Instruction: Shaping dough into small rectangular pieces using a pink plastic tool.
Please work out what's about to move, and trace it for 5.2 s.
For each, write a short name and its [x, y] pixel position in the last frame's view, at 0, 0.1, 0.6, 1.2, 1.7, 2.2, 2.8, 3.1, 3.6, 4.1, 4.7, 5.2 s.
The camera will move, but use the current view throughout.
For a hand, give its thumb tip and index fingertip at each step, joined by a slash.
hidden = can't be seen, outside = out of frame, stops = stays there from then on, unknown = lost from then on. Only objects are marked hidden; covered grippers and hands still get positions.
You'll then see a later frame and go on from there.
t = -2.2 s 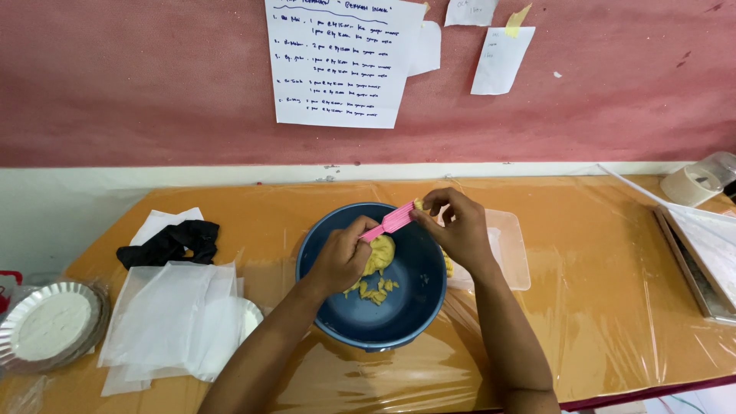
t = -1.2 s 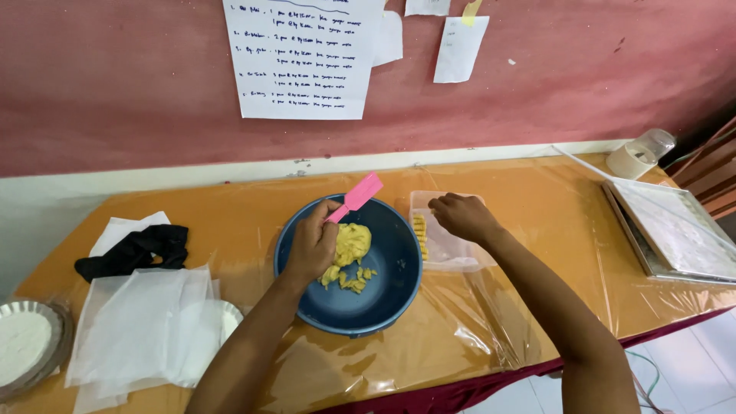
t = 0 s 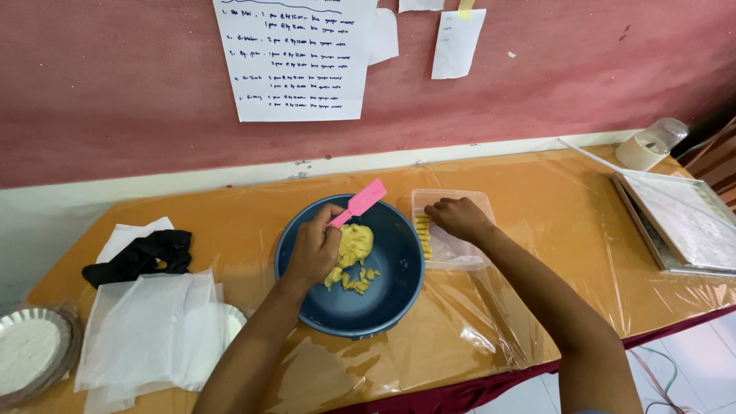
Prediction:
pink ridged plastic paddle: [359, 204] [358, 204] [336, 184] [320, 183] [315, 186] [309, 184] [310, 200] [311, 205] [332, 217] [317, 209] [323, 207] [355, 215]
small portion of yellow dough: hidden hidden hidden hidden hidden [352, 244] [355, 223] [353, 218] [348, 225] [349, 228] [354, 231] [365, 219]
left hand: [335, 232]/[350, 221] [335, 232]/[349, 221] [324, 219]/[329, 203] [318, 218]/[315, 211] [322, 223]/[317, 215] [313, 219]/[318, 207] [340, 221]/[328, 224] [348, 224]/[330, 229] [357, 229]/[329, 238] [351, 232]/[328, 243] [340, 218]/[351, 221] [348, 230]/[348, 241]
right hand: [434, 218]/[429, 213] [439, 214]/[431, 207] [393, 233]/[389, 225] [360, 279]/[352, 269] [359, 289]/[344, 280] [352, 253]/[343, 236] [361, 224]/[362, 213] [356, 226]/[362, 213] [356, 227]/[354, 222] [355, 236]/[345, 216] [352, 236]/[355, 222] [361, 221]/[367, 209]

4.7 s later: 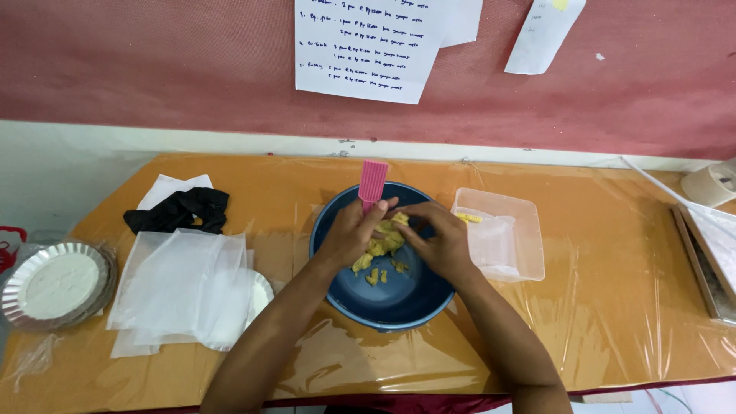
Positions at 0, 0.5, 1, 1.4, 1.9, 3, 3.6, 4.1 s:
pink ridged plastic paddle: [371, 189] [402, 202] [405, 208] [406, 211] [405, 210] [410, 213] [405, 206] [408, 215]
small portion of yellow dough: [399, 219] [414, 209] [415, 208] [415, 209] [415, 207] [417, 211] [412, 202] [415, 210]
left hand: [388, 203]/[396, 207] [393, 217]/[390, 228] [396, 219]/[387, 238] [398, 225]/[383, 243] [397, 223]/[386, 244] [402, 218]/[393, 240] [400, 216]/[391, 245] [402, 223]/[388, 257]
right hand: [396, 223]/[402, 209] [408, 210]/[418, 198] [412, 211]/[413, 192] [412, 209]/[411, 198] [417, 206]/[425, 188] [422, 203]/[415, 222] [425, 210]/[404, 203] [426, 212]/[406, 200]

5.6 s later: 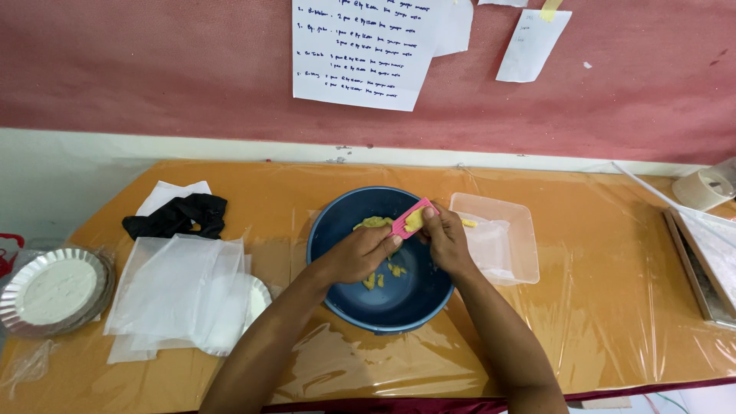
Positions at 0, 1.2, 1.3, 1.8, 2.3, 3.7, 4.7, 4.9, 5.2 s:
right hand: [429, 205]/[421, 230] [420, 212]/[415, 228] [424, 211]/[416, 229] [428, 207]/[413, 231] [422, 216]/[411, 232] [440, 200]/[434, 195] [443, 213]/[439, 216] [446, 202]/[441, 207] [450, 211]/[452, 203]

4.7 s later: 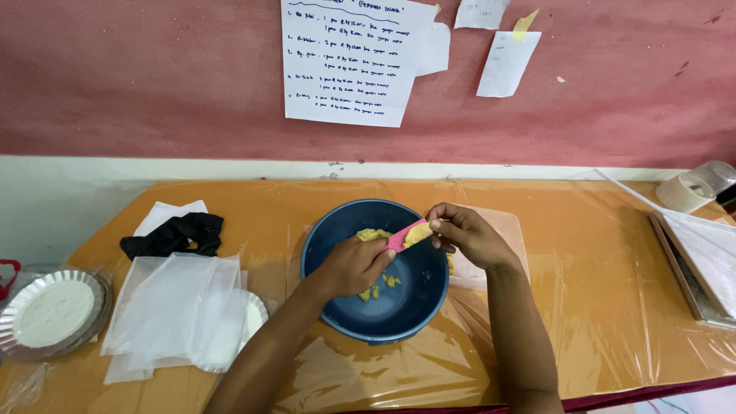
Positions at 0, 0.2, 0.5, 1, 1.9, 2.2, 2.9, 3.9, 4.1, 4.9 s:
pink ridged plastic paddle: [405, 238] [402, 234] [398, 229] [364, 201] [403, 234] [406, 237] [407, 239] [407, 235] [408, 234] [402, 227]
small portion of yellow dough: [419, 232] [416, 230] [412, 223] [371, 188] [416, 224] [419, 228] [421, 230] [419, 224] [420, 224] [410, 220]
left hand: [394, 247]/[379, 264] [393, 245]/[377, 262] [389, 240]/[376, 262] [366, 217]/[362, 242] [391, 241]/[383, 267] [396, 245]/[387, 271] [397, 245]/[384, 272] [402, 246]/[391, 266] [398, 249]/[392, 270] [390, 248]/[405, 252]
right hand: [433, 223]/[429, 226] [436, 212]/[431, 217] [439, 221]/[441, 213] [427, 224]/[431, 218] [408, 226]/[405, 252] [416, 227]/[410, 250] [406, 227]/[402, 245] [404, 228]/[402, 247] [401, 228]/[397, 248] [398, 243]/[396, 248]

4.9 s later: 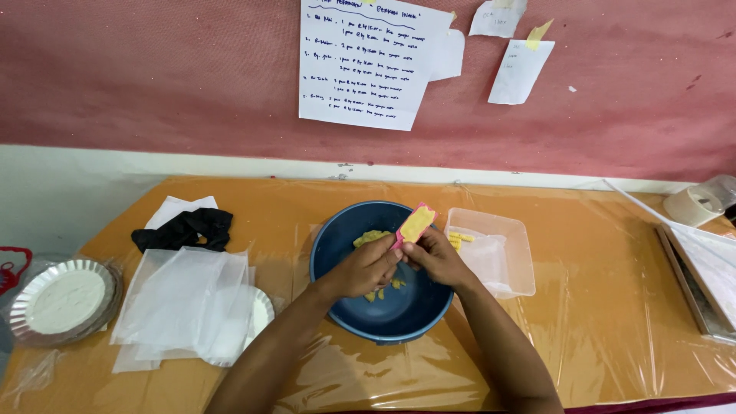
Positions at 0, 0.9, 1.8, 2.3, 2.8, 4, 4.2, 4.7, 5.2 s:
pink ridged plastic paddle: [409, 230] [413, 234] [413, 235] [412, 234] [411, 234] [416, 223] [407, 207] [411, 215] [410, 213]
small portion of yellow dough: [417, 223] [422, 228] [422, 226] [421, 226] [419, 228] [423, 212] [413, 197] [422, 204] [421, 202]
left hand: [396, 250]/[411, 254] [410, 247]/[404, 266] [411, 245]/[405, 263] [410, 244]/[405, 263] [406, 247]/[400, 262] [402, 251]/[412, 246] [395, 240]/[402, 236] stops
right hand: [405, 245]/[402, 250] [410, 238]/[405, 256] [411, 231]/[413, 257] [408, 233]/[409, 260] [410, 232]/[410, 262] [433, 212]/[427, 222] [420, 220]/[436, 214] [404, 227]/[418, 225] [412, 226]/[410, 231]

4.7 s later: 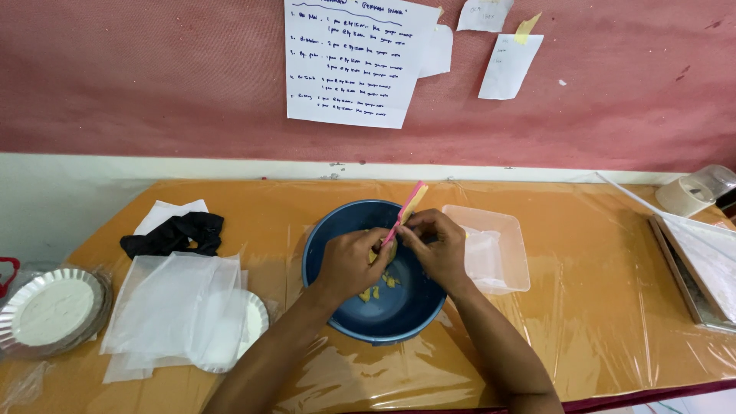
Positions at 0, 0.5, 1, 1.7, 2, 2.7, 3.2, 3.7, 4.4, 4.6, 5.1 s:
pink ridged plastic paddle: [404, 214] [403, 212] [408, 212] [408, 212] [405, 211] [383, 187] [381, 187] [418, 228] stops
small portion of yellow dough: [414, 202] [413, 200] [417, 203] [418, 202] [414, 201] [387, 177] [385, 176] [429, 218] [430, 220] [432, 224] [437, 222]
left hand: [390, 241]/[392, 236] [391, 240]/[394, 236] [391, 242]/[399, 239] [390, 241]/[397, 238] [389, 240]/[395, 233] [373, 220]/[381, 219] [371, 219]/[380, 217] [395, 252]/[404, 253] stops
right hand: [397, 226]/[411, 223] [405, 225]/[403, 230] [410, 223]/[409, 231] [410, 222]/[413, 223] [408, 223]/[407, 226] [409, 237]/[406, 237] [409, 250]/[418, 245] [427, 217]/[423, 243] [408, 227]/[415, 248] [417, 227]/[409, 255] [417, 222]/[419, 248]

